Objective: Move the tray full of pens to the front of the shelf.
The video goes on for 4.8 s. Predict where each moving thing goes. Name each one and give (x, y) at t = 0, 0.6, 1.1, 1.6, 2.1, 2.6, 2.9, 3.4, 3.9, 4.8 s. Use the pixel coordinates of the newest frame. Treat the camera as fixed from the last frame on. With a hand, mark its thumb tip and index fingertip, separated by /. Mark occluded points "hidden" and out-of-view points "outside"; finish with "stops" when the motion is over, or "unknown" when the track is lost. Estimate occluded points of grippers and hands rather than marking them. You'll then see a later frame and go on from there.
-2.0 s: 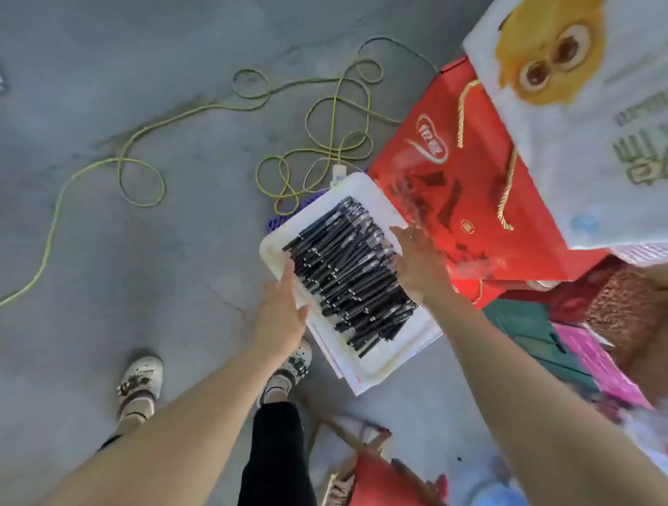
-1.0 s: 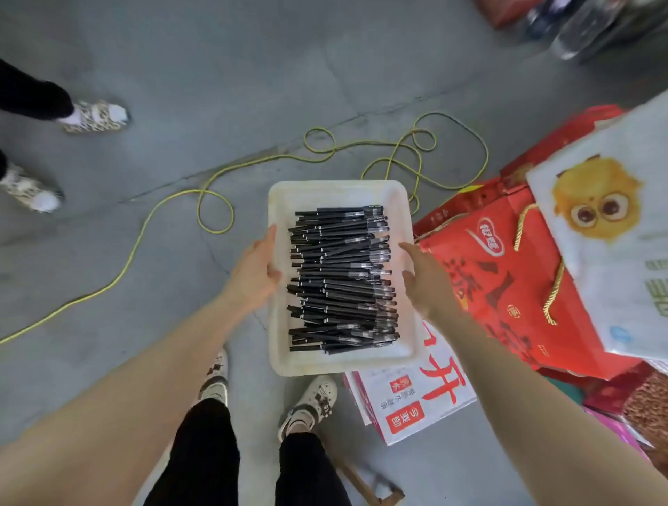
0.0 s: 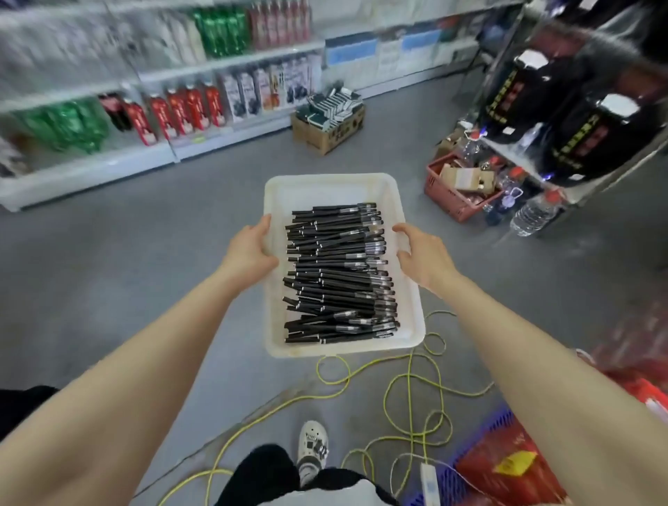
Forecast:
white plastic tray of pens: (341, 266) (371, 104) (404, 36) outside outside outside outside (557, 29) (552, 37) (560, 37)
left hand: (272, 258)/(268, 211) (331, 87)/(331, 63) (377, 14)/outside outside outside outside outside (555, 8)/(559, 9) (551, 19)/(555, 18) (570, 17)/(577, 21)
right hand: (405, 251)/(395, 227) (411, 90)/(408, 79) (437, 22)/(435, 16) outside outside outside outside (578, 20)/(582, 21) (571, 30)/(579, 31) (564, 23)/(571, 26)

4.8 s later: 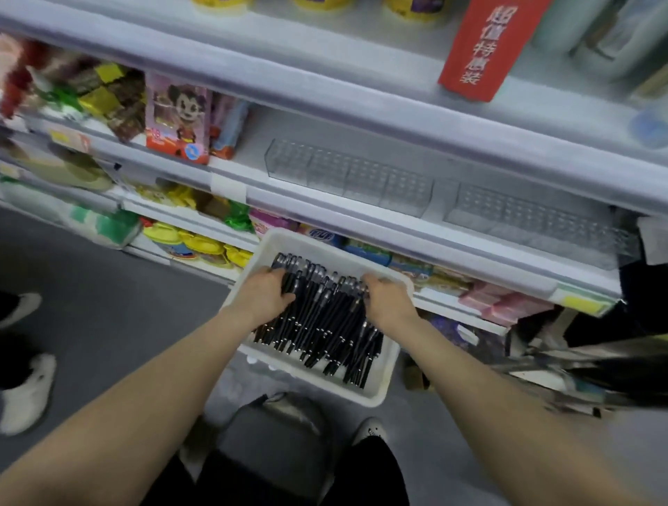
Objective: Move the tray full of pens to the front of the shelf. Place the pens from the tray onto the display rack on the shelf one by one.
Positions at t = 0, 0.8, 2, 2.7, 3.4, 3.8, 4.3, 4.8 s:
black gel pen: hidden hidden (321, 189) (285, 125) (281, 135) stops
left hand: (294, 292)/(281, 269) (313, 302)/(300, 290) (274, 171)/(254, 133) (283, 174)/(281, 139) (284, 176)/(284, 141) (284, 176)/(275, 134) (294, 253)/(295, 247) (317, 300)/(306, 289)
right hand: (373, 299)/(365, 275) (353, 298)/(352, 289) (330, 178)/(340, 175) (298, 117)/(300, 110) (282, 126)/(288, 126) (285, 135)/(295, 120) (314, 232)/(317, 232) (328, 273)/(330, 273)

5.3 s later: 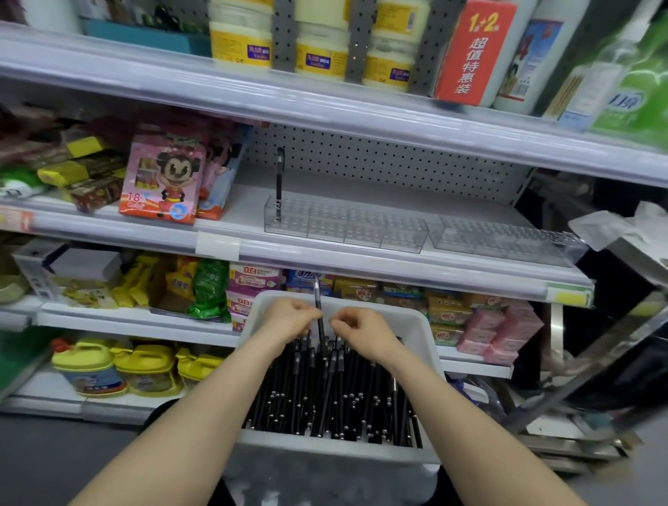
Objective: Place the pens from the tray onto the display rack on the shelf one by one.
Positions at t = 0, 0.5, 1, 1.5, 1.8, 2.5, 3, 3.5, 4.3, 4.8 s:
black gel pen: (319, 316) (334, 291) (325, 215) (293, 166) (285, 174) (286, 184) (284, 177) stops
black gel pen: hidden hidden (301, 350) (306, 326) (302, 308) (294, 287) (290, 208) (331, 185) (303, 179) (299, 187)
left hand: (320, 311)/(316, 318) (308, 355)/(294, 350) (310, 338)/(304, 340) (313, 323)/(306, 328) (307, 302)/(300, 305) (297, 281)/(297, 282) (288, 206)/(292, 204) (322, 313)/(321, 314) (308, 355)/(301, 353) (309, 352)/(299, 345)
right hand: (331, 322)/(330, 322) (331, 300)/(335, 302) (325, 224)/(325, 228) (294, 176)/(294, 176) (288, 190)/(288, 186) (287, 192)/(291, 188) (308, 224)/(306, 224) (327, 198)/(331, 195) (301, 190)/(302, 194) (297, 187)/(301, 194)

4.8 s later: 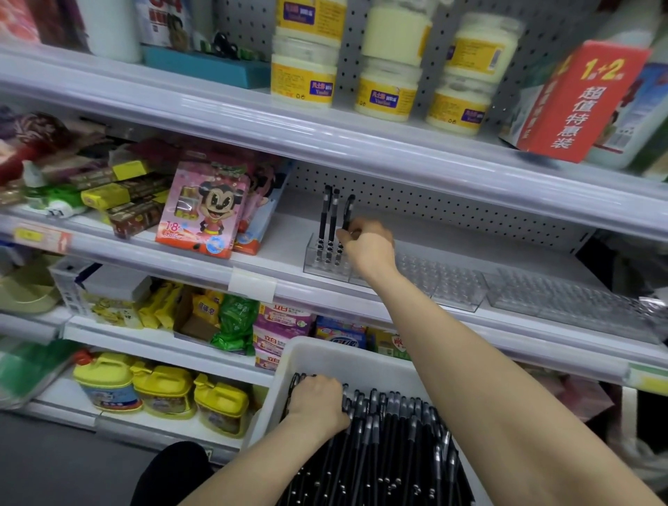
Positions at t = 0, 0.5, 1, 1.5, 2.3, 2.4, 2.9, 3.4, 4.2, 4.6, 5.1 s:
black gel pen: hidden (356, 338) (374, 279) (381, 236) (357, 225) (358, 227) stops
black gel pen: hidden hidden hidden hidden (337, 396) (340, 387) (334, 294) (354, 244) (393, 226) (381, 215) (367, 233)
left hand: (339, 413)/(328, 400) (360, 328)/(358, 324) (367, 285)/(361, 279) (332, 407)/(321, 398) (348, 383)/(341, 383) (351, 372)/(346, 372) (335, 284)/(334, 280) (355, 234)/(349, 226) (336, 407)/(322, 402) (343, 405)/(321, 400) (339, 401)/(323, 393)
right hand: (342, 228)/(346, 234) (377, 256)/(375, 257) (373, 294)/(378, 297) (379, 247)/(380, 249) (354, 235)/(356, 234) (351, 240)/(352, 241) (352, 231)/(356, 227) (357, 258)/(356, 252) (389, 234)/(390, 234) (379, 219)/(381, 218) (364, 236)/(366, 234)

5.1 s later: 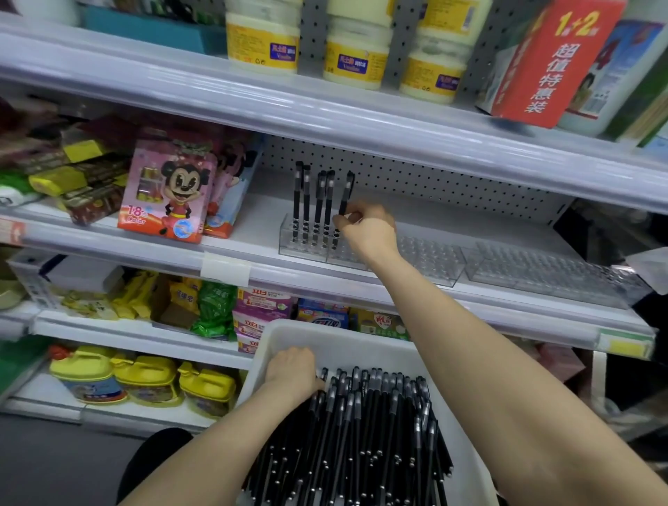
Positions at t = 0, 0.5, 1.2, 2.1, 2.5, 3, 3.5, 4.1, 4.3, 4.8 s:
black gel pen: hidden (323, 381) (354, 301) (379, 199) (354, 209) stops
black gel pen: hidden hidden hidden hidden (313, 399) (321, 382) (340, 275) (363, 278) (377, 259) (387, 205)
left hand: (322, 380)/(306, 374) (333, 336)/(333, 335) (336, 256)/(333, 247) (324, 376)/(320, 380) (325, 352)/(326, 356) (332, 332)/(334, 335) (328, 228)/(331, 226) (344, 242)/(344, 233) (336, 298)/(335, 291) (310, 381)/(304, 373)
right hand: (340, 214)/(343, 212) (361, 220)/(357, 212) (347, 283)/(348, 287) (385, 194)/(384, 195) (354, 209)/(355, 209) (352, 211)/(356, 212) (358, 238)/(351, 243) (357, 274)/(357, 274) (374, 253)/(374, 253) (390, 197)/(390, 195)

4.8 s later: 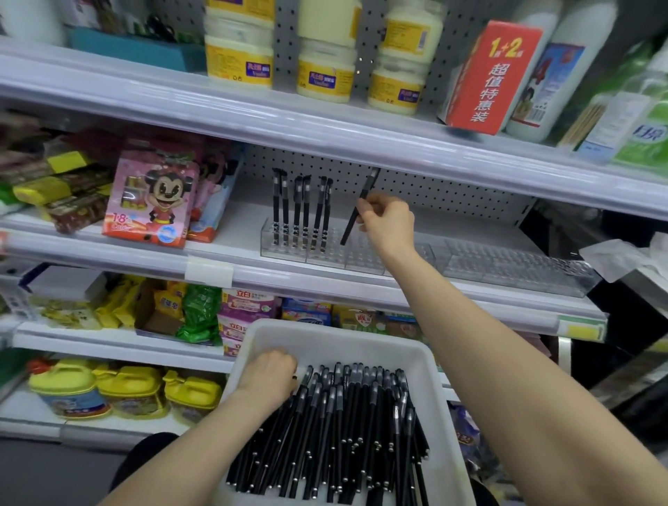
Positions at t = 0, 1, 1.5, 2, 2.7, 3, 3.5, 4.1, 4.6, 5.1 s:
black gel pen: (359, 207) (340, 217) stops
black gel pen: hidden hidden (295, 349) (329, 263) (354, 252) (368, 215) (358, 199) (349, 218) stops
black gel pen: hidden hidden hidden hidden hidden hidden hidden hidden (311, 331) (336, 274)
left hand: (294, 377)/(288, 371) (299, 364)/(300, 354) (313, 321)/(310, 316) (328, 234)/(328, 233) (308, 360)/(302, 360) (301, 376)/(290, 375) (300, 373)/(292, 373) (301, 370)/(294, 373) (312, 282)/(314, 278) (323, 233)/(323, 226)
right hand: (362, 199)/(362, 198) (339, 216)/(343, 215) (351, 222)/(351, 210) (333, 270)/(332, 265) (356, 257)/(358, 256) (371, 219)/(372, 212) (360, 199)/(363, 195) (344, 224)/(348, 226) (353, 226)/(349, 230) (333, 272)/(333, 274)

